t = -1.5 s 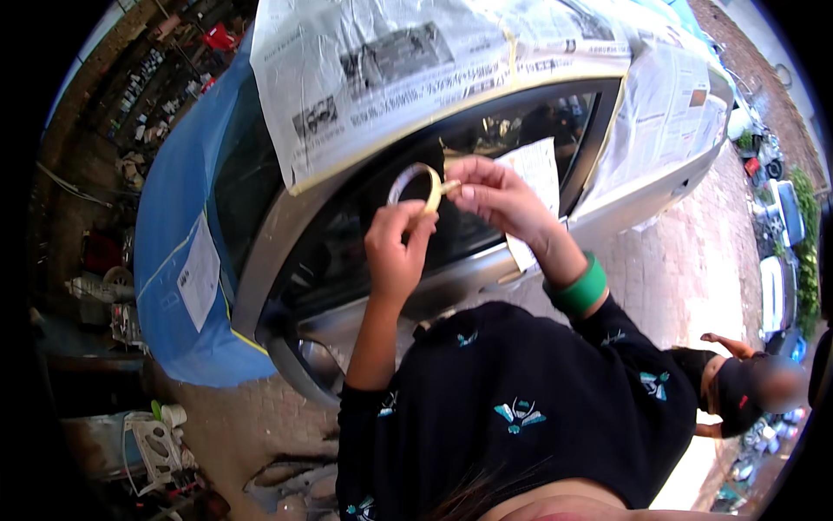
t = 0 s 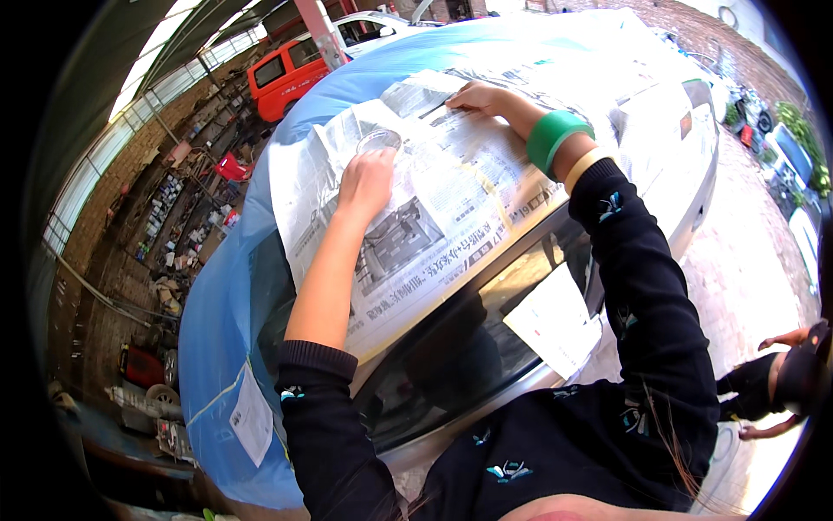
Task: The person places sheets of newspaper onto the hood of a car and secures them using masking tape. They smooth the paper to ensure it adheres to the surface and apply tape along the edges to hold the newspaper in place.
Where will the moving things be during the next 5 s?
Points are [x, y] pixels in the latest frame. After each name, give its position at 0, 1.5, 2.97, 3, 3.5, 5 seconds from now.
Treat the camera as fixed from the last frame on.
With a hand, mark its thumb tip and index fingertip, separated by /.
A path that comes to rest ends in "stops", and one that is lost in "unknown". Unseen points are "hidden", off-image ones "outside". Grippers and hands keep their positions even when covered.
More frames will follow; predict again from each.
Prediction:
thin masking tape roll: [379, 145] [352, 109] [337, 112] [338, 111] [334, 116] hidden
left hand: [387, 166]/[390, 160] [365, 118]/[358, 117] [351, 118]/[353, 112] [352, 117]/[355, 111] [351, 120]/[356, 112] [282, 141]/[275, 149]
right hand: [444, 105]/[450, 107] [398, 78]/[402, 82] [406, 77]/[408, 63] [406, 76]/[404, 64] [393, 109]/[387, 105] [323, 150]/[356, 114]

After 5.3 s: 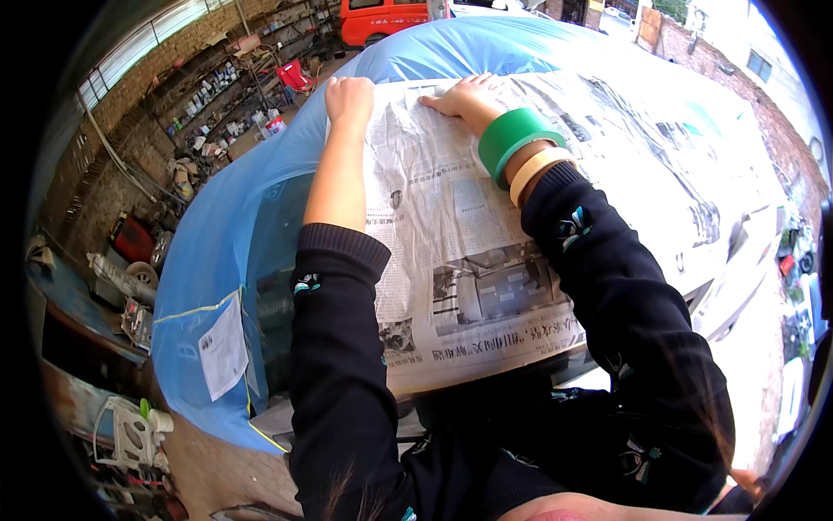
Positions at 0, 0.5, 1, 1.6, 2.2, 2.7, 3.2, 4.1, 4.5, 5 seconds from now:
thin masking tape roll: hidden [338, 101] [340, 112] hidden hidden [274, 182] [278, 292] [404, 337] [494, 265] [578, 106]
left hand: [362, 89]/[362, 95] [364, 98]/[365, 106] [368, 107]/[370, 114] [351, 111]/[345, 115] [311, 103]/[312, 109] [271, 176]/[273, 166] [277, 309]/[274, 274] [414, 363]/[379, 307] [474, 274]/[476, 252] [538, 87]/[539, 90]

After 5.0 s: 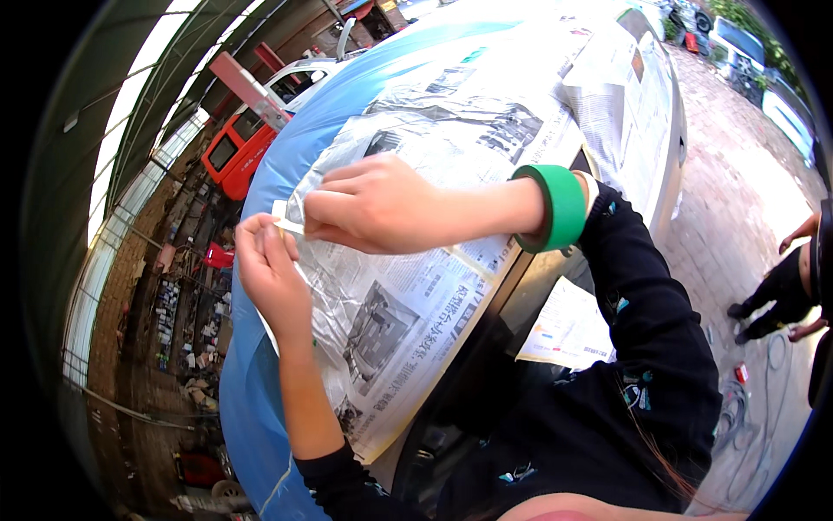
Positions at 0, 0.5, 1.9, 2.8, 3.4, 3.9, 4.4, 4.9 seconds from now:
thin masking tape roll: [280, 221] [381, 165] [408, 115] [408, 115] [409, 113] [417, 83] [405, 84] [409, 86]
left hand: [268, 224]/[274, 219] [410, 173]/[405, 153] [450, 118]/[453, 99] [454, 123]/[450, 103] [451, 115]/[453, 100] [416, 83]/[396, 67] [412, 82]/[392, 73] [410, 100]/[430, 81]
right hand: [318, 238]/[326, 218] [487, 24]/[492, 24] [512, 68]/[506, 62] [518, 71]/[507, 59] [514, 75]/[503, 78] [439, 73]/[428, 65] [412, 77]/[413, 75] [453, 65]/[458, 74]

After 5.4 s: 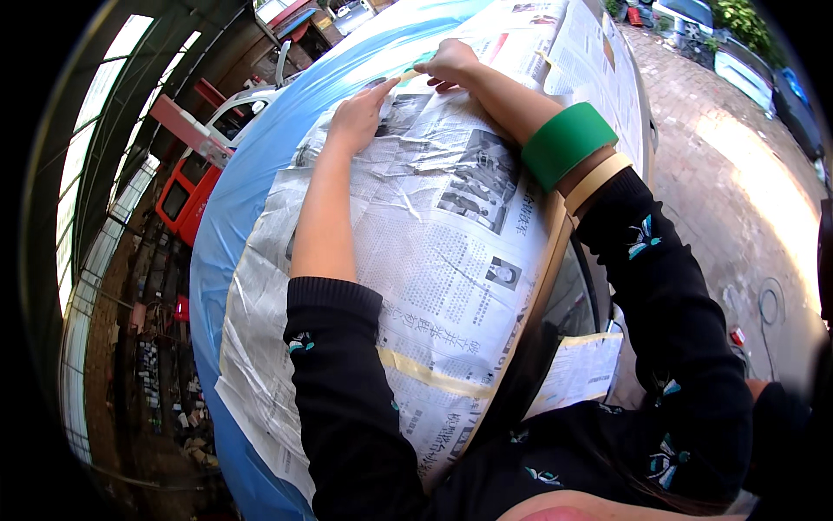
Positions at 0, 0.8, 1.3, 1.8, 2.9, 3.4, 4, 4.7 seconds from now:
thin masking tape roll: [375, 91] [376, 78] [376, 74] [378, 77] hidden hidden hidden hidden
left hand: [380, 98]/[395, 76] [398, 85]/[387, 95] [404, 84]/[390, 92] [407, 91]/[392, 92] [372, 81]/[359, 83] [380, 89]/[371, 87] [377, 81]/[379, 81] [362, 83]/[362, 84]
right hand: [417, 65]/[425, 75] [453, 72]/[464, 76] [461, 77]/[462, 73] [466, 87]/[466, 72] [433, 111]/[418, 91] [434, 114]/[418, 101] [409, 110]/[394, 98] [407, 105]/[387, 100]

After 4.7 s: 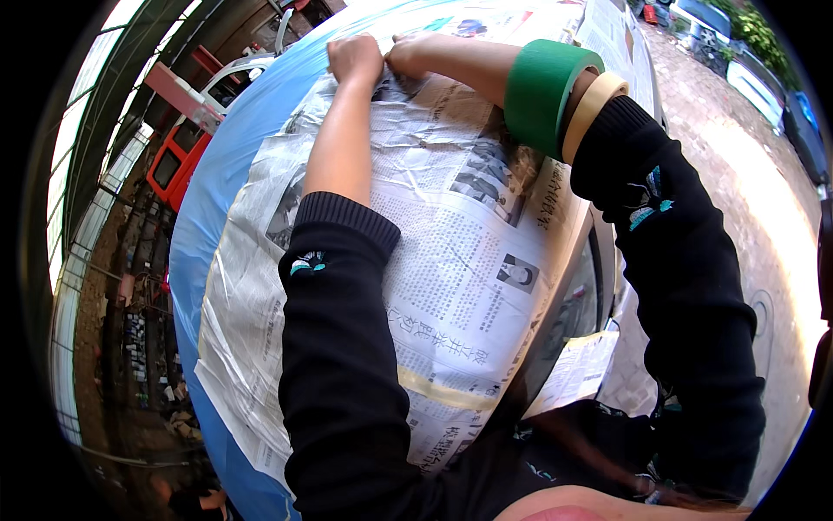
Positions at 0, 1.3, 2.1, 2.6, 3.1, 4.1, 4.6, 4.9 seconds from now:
thin masking tape roll: hidden [242, 136] [267, 138] [216, 178] hidden hidden hidden hidden
left hand: [364, 48]/[364, 48] [240, 156]/[241, 121] [271, 140]/[241, 117] [232, 157]/[226, 157] [247, 159]/[249, 154] [250, 170]/[254, 175] [247, 182]/[255, 185] [249, 174]/[258, 173]
right hand: [412, 74]/[390, 67] [363, 75]/[348, 81] [270, 125]/[268, 123] [321, 66]/[328, 72] [336, 66]/[337, 63] [325, 64]/[324, 60] [296, 113]/[322, 94] [284, 123]/[315, 83]

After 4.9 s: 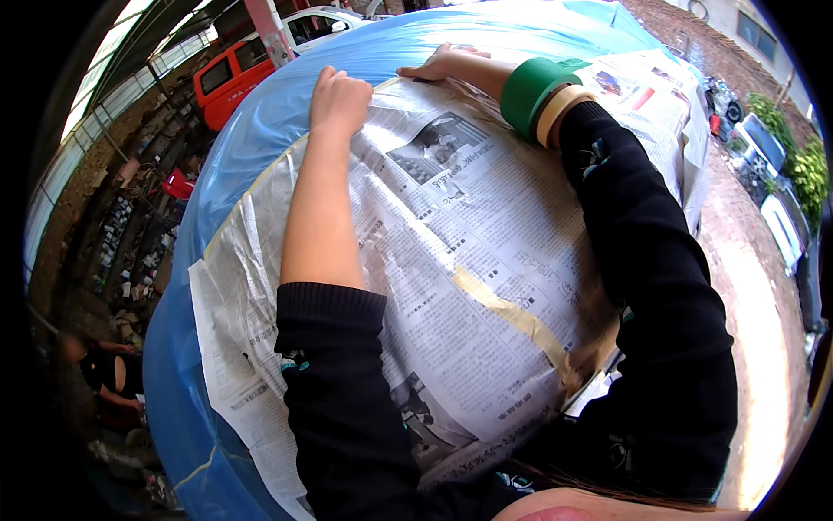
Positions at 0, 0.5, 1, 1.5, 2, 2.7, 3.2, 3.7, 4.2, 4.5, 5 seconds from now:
thin masking tape roll: hidden hidden hidden hidden [327, 49] [271, 30] [148, 505] [269, 496] [277, 502] stops
left hand: [358, 96]/[364, 101] [348, 89]/[351, 89] [344, 95]/[341, 99] [344, 91]/[339, 93] [344, 48]/[341, 49] [289, 21]/[280, 26] [146, 515]/[143, 502] [288, 498]/[284, 498] stops
right hand: [402, 71]/[444, 53] [380, 84]/[394, 78] [366, 90]/[397, 66] [356, 92]/[353, 92] [357, 98]/[355, 99] [330, 126]/[349, 108] [396, 142]/[399, 126] [333, 133]/[347, 99] [313, 149]/[308, 133] [289, 166]/[293, 135] [239, 288]/[255, 248]

